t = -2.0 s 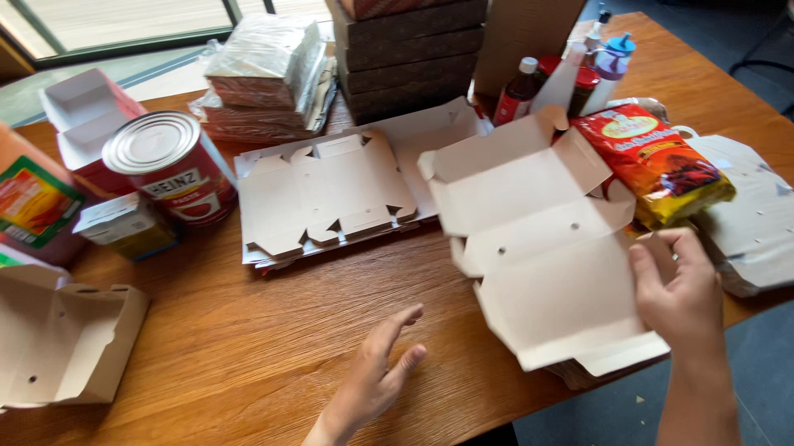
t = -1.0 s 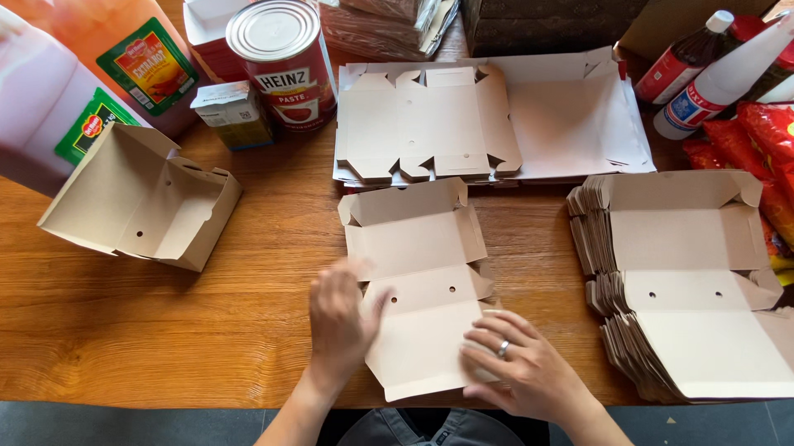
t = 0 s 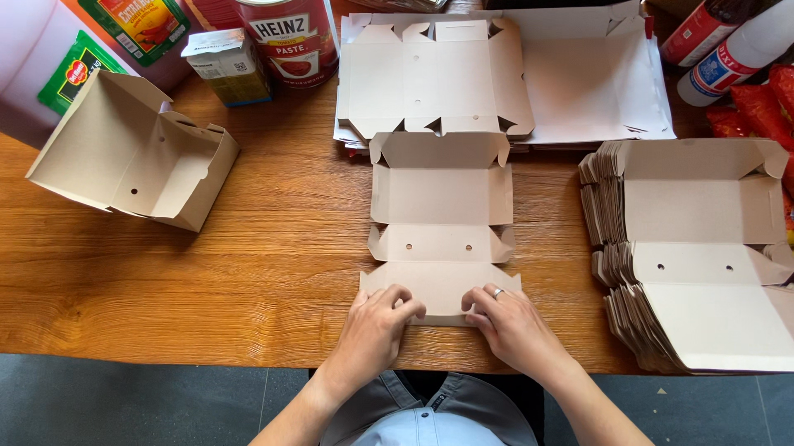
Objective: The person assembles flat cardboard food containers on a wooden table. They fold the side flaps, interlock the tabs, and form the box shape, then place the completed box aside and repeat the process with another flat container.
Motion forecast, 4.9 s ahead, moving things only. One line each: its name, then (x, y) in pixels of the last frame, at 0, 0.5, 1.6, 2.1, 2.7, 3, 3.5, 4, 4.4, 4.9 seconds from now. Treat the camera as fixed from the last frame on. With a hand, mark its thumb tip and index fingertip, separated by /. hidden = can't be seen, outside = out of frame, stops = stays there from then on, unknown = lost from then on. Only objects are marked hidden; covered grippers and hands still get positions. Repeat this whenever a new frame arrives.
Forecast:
flat brown cardboard food box blank: (439, 235) (438, 233) (437, 229) (471, 248) (483, 254) stops
left hand: (403, 317)/(417, 315) (418, 350)/(433, 320) (422, 329)/(412, 296) (388, 308)/(405, 304) (426, 327)/(432, 314) (435, 346)/(436, 325) (433, 353)/(434, 329) (443, 347)/(433, 328) (438, 322)/(444, 313) (470, 313)/(466, 305)
right hand: (466, 317)/(470, 311) (469, 335)/(448, 320) (520, 321)/(492, 290) (485, 337)/(482, 336) (451, 319)/(456, 310) (458, 327)/(448, 319) (456, 356)/(453, 322) (476, 334)/(467, 315) (497, 317)/(490, 312) (478, 308)/(486, 304)

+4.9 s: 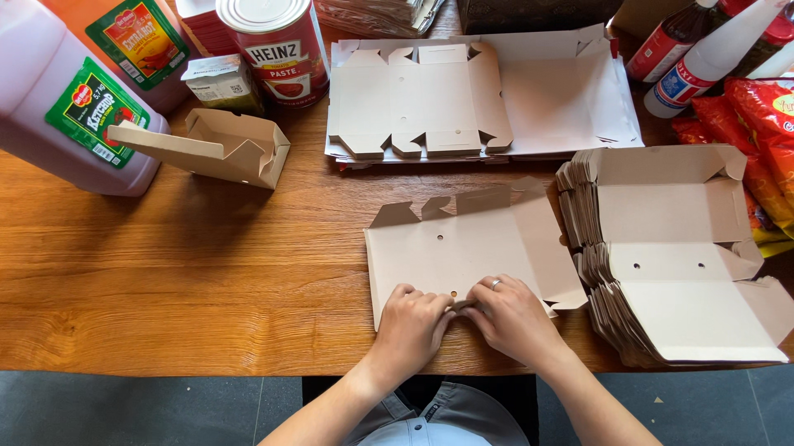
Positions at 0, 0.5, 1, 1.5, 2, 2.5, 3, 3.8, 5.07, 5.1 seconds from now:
flat brown cardboard food box blank: (465, 260) (467, 262) (466, 261) (462, 261) (458, 254) (459, 243) (462, 243) (461, 244) (427, 250) (427, 250)
left hand: (456, 315)/(452, 306) (447, 315)/(449, 317) (465, 347)/(455, 310) (444, 333)/(453, 312) (458, 322)/(451, 314) (462, 315)/(473, 288) (475, 324)/(481, 295) (474, 325)/(477, 297) (454, 316)/(461, 318) (454, 317)/(462, 318)
right hand: (464, 310)/(472, 306) (471, 316)/(469, 321) (468, 345)/(458, 312) (485, 341)/(477, 312) (503, 307)/(497, 300) (492, 300)/(499, 289) (485, 322)/(489, 294) (509, 319)/(515, 296) (500, 314)/(505, 307) (499, 314)/(506, 305)

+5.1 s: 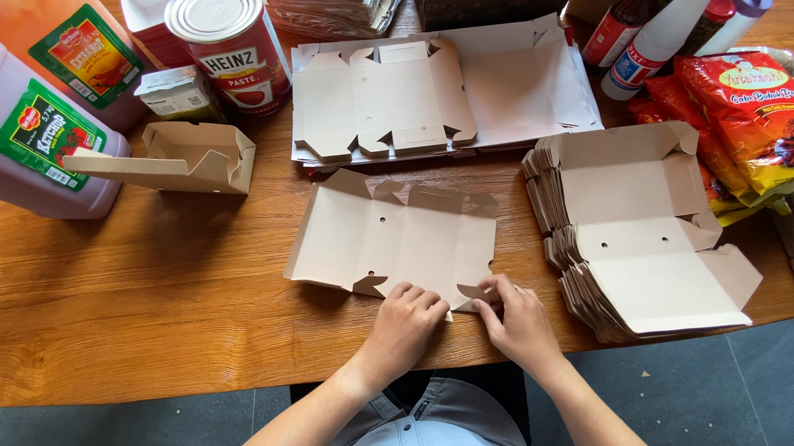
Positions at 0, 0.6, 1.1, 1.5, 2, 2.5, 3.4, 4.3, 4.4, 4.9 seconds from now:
flat brown cardboard food box blank: (399, 248) (392, 251) (392, 247) (393, 245) (392, 245) (393, 245) (403, 240) (407, 262) (406, 261) (402, 242)
left hand: (431, 312)/(438, 312) (447, 317)/(466, 299) (440, 319)/(452, 302) (455, 326)/(461, 301) (455, 323)/(462, 298) (449, 323)/(454, 305) (420, 325)/(443, 297) (408, 388)/(385, 341) (401, 347)/(373, 340) (383, 303)/(367, 292)
right hand: (476, 304)/(482, 295) (473, 305)/(476, 298) (467, 334)/(463, 304) (461, 332)/(462, 304) (462, 330)/(463, 300) (473, 338)/(471, 310) (449, 343)/(457, 324) (452, 330)/(460, 329) (449, 322)/(461, 317) (436, 301)/(449, 282)

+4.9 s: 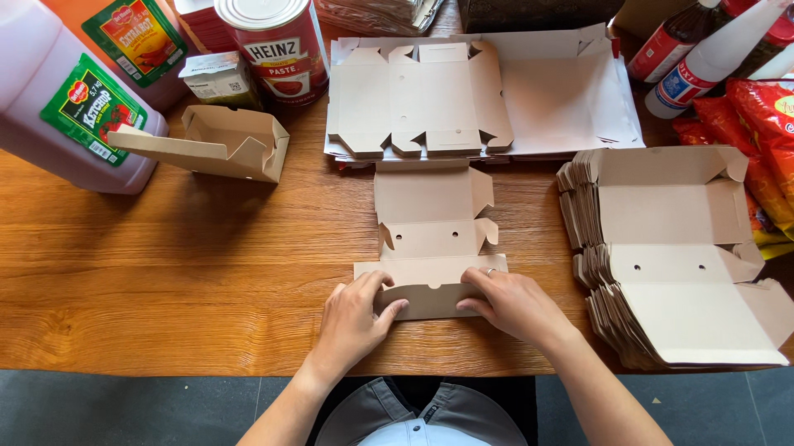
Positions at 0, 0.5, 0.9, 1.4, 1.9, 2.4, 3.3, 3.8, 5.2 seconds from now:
flat brown cardboard food box blank: (429, 245) (426, 239) (426, 239) (426, 238) (427, 239) (430, 236) (432, 244) (422, 236) (461, 243)
left hand: (406, 305)/(390, 292) (406, 299)/(397, 263) (404, 331)/(424, 305) (412, 337)/(412, 306) (390, 331)/(390, 305) (363, 302)/(381, 302) (369, 299)/(387, 273) (441, 307)/(452, 308) (407, 330)/(417, 325)
right hand: (459, 308)/(473, 289) (453, 300)/(451, 262) (448, 319)/(428, 306) (446, 332)/(444, 305) (478, 323)/(477, 304) (492, 302)/(485, 299) (482, 312)/(471, 313) (470, 299)/(484, 286) (433, 337)/(424, 322)

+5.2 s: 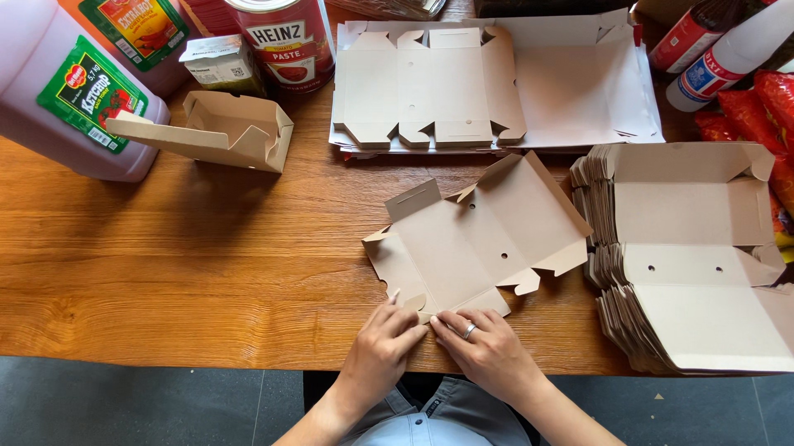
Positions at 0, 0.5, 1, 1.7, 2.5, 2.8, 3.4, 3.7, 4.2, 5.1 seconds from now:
flat brown cardboard food box blank: (471, 240) (472, 238) (473, 237) (487, 253) (489, 253) (489, 251) (485, 251) (484, 250) (487, 249) (475, 254)
left hand: (414, 327)/(424, 323) (417, 344)/(428, 322) (412, 347)/(424, 321) (441, 336)/(433, 323) (441, 316)/(448, 303) (442, 330)/(455, 310) (457, 338)/(453, 307) (464, 335)/(462, 304) (448, 342)/(453, 308) (455, 304)/(460, 291)
right hand: (440, 336)/(431, 320) (431, 341)/(431, 319) (433, 340)/(434, 317) (472, 315)/(472, 316) (476, 317)/(472, 314) (461, 341)/(460, 309) (458, 334)/(470, 300) (463, 330)/(463, 301) (468, 325)/(471, 300) (500, 307)/(494, 303)

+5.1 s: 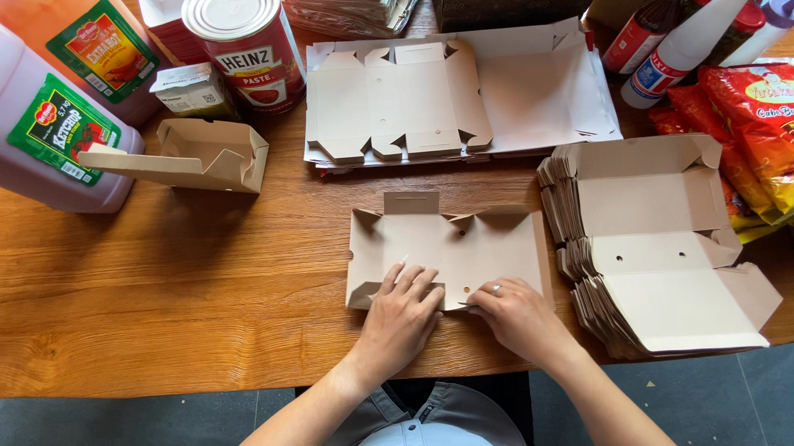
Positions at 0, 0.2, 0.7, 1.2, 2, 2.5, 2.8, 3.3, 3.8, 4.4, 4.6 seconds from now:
flat brown cardboard food box blank: (449, 258) (441, 261) (439, 259) (439, 260) (439, 260) (423, 268) (423, 263) (439, 238) stops
left hand: (433, 308)/(436, 295) (440, 307)/(431, 306) (438, 317)/(447, 302) (439, 334)/(448, 310) (448, 347)/(454, 313) (441, 347)/(439, 313) (453, 324)/(445, 316) (473, 332)/(477, 300) (475, 327)/(476, 295) (478, 330)/(484, 296) (476, 335)/(483, 299)
right hand: (477, 307)/(472, 304) (458, 308)/(463, 303) (458, 308)/(465, 305) (453, 334)/(453, 306) (461, 332)/(458, 307) (502, 326)/(498, 316) (489, 321)/(494, 317) (489, 304)/(492, 292) (490, 322)/(489, 303) (490, 333)/(493, 304) (498, 334)/(496, 312)

